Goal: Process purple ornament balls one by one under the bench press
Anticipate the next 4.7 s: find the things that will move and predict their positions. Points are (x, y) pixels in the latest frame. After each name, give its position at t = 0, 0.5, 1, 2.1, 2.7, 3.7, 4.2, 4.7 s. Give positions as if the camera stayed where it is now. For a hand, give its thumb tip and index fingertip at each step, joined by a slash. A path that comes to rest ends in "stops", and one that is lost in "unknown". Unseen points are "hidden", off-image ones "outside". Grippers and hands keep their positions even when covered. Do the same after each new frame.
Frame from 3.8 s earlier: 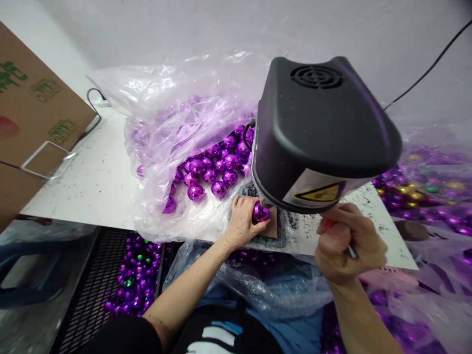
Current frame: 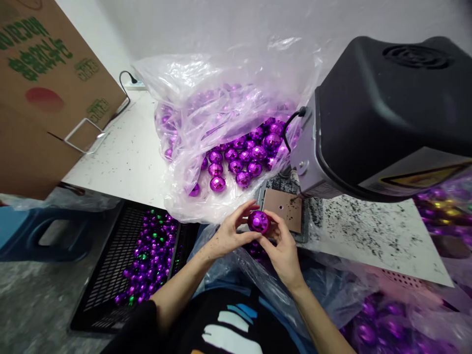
purple ornament ball: (258, 222) (267, 207) (279, 198) (286, 203) (286, 205) (286, 205) (277, 255) hidden
press lever with red grip: hidden hidden outside outside (387, 236) outside hidden hidden
left hand: (261, 236)/(257, 201) (269, 208)/(267, 197) (282, 201)/(279, 188) (292, 211)/(288, 194) (291, 212)/(290, 198) (293, 212)/(288, 195) (287, 255)/(287, 227) (253, 179)/(250, 173)
right hand: (257, 232)/(264, 212) (336, 223)/(337, 209) (357, 223)/(351, 211) (466, 123)/(443, 175) (378, 217)/(367, 214) (465, 159)/(410, 183) unknown

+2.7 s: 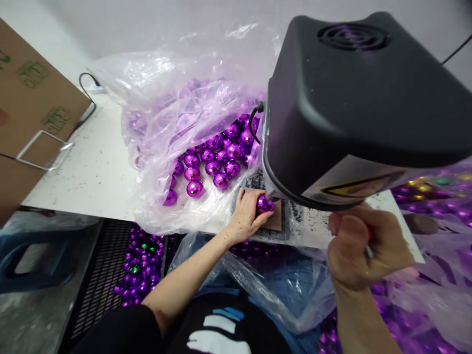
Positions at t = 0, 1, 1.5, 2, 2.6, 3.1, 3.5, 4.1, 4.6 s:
purple ornament ball: (265, 205) (264, 204) (258, 258) hidden hidden hidden hidden hidden hidden
purple ornament ball: (221, 181) (221, 181) (221, 181) (225, 182) (251, 206) (242, 195) (248, 200) (264, 205) (264, 204)
press lever with red grip: (353, 232) (425, 198) hidden hidden (428, 178) (420, 175) (427, 159) (429, 156) (382, 213)
left hand: (270, 211)/(268, 197) (271, 211)/(266, 194) (268, 257)/(266, 228) (228, 183)/(227, 175) (258, 216)/(252, 192) (244, 197)/(243, 182) (248, 195)/(250, 190) (272, 214)/(267, 194) (273, 215)/(268, 192)
right hand: (341, 216)/(331, 213) (409, 154)/(365, 180) unknown

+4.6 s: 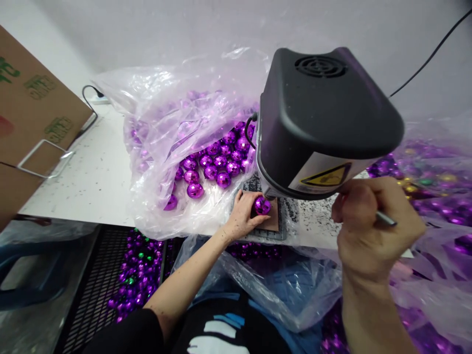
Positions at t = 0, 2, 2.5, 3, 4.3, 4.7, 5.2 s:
purple ornament ball: (195, 191) (195, 191) (193, 191) (239, 206) (261, 206) stops
press lever with red grip: (363, 206) hidden hidden (400, 127) (340, 220) (333, 222) (329, 222)
left hand: (270, 216)/(265, 195) (248, 267)/(244, 253) (204, 192)/(197, 190) (243, 209)/(240, 195) (268, 213)/(263, 198) stops

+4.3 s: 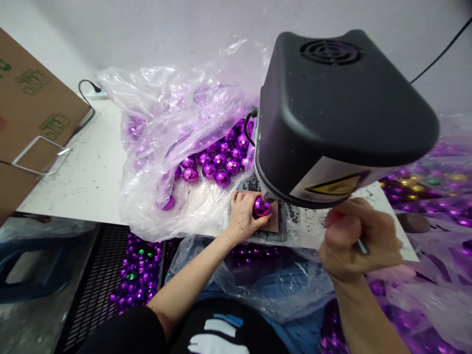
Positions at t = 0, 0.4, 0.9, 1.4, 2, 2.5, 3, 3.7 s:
purple ornament ball: (222, 178) (222, 178) (222, 178) (222, 178) (224, 178) (234, 198) (253, 203) (262, 205)
press lever with red grip: (345, 226) (337, 228) (333, 227) (381, 195) (392, 196) (394, 193) (398, 186) (404, 189)
left hand: (268, 213)/(263, 198) (269, 213)/(264, 198) (268, 212)/(264, 198) (266, 224)/(260, 207) (232, 181)/(224, 170) (227, 192)/(242, 191) (260, 211)/(254, 192) (271, 214)/(263, 195)
right hand: (339, 213)/(329, 209) (328, 218)/(322, 208) (322, 223)/(317, 211) (387, 173)/(346, 189) (382, 166)/(348, 182) (388, 157)/(353, 183) (394, 148)/(363, 185) (394, 149)/(352, 181)

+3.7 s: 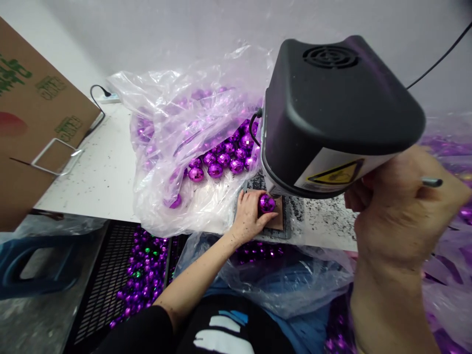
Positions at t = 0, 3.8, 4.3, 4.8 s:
purple ornament ball: hidden (207, 175) (203, 171) (246, 213)
press lever with red grip: (402, 181) hidden hidden (414, 130)
left hand: (275, 212)/(267, 194) (210, 174)/(209, 166) (201, 171)/(204, 161) (236, 205)/(251, 201)

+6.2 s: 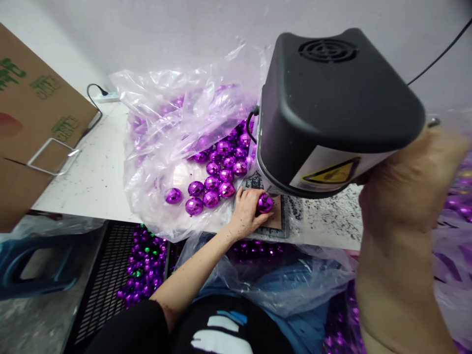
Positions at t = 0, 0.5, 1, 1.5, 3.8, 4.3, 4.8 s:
purple ornament ball: (226, 191) (226, 191) (226, 191) (226, 191) (249, 208) (241, 207) (244, 204)
press lever with red grip: (417, 133) (363, 213) (338, 220) (327, 218) hidden hidden hidden
left hand: (271, 212)/(267, 194) (270, 212)/(266, 196) (270, 212)/(268, 197) (271, 213)/(267, 196) (257, 220)/(246, 195) (232, 199)/(248, 200) (250, 209)/(245, 194)
right hand: (405, 105)/(361, 155) (362, 198)/(337, 193) (342, 211)/(327, 202) (335, 217)/(321, 210) unknown

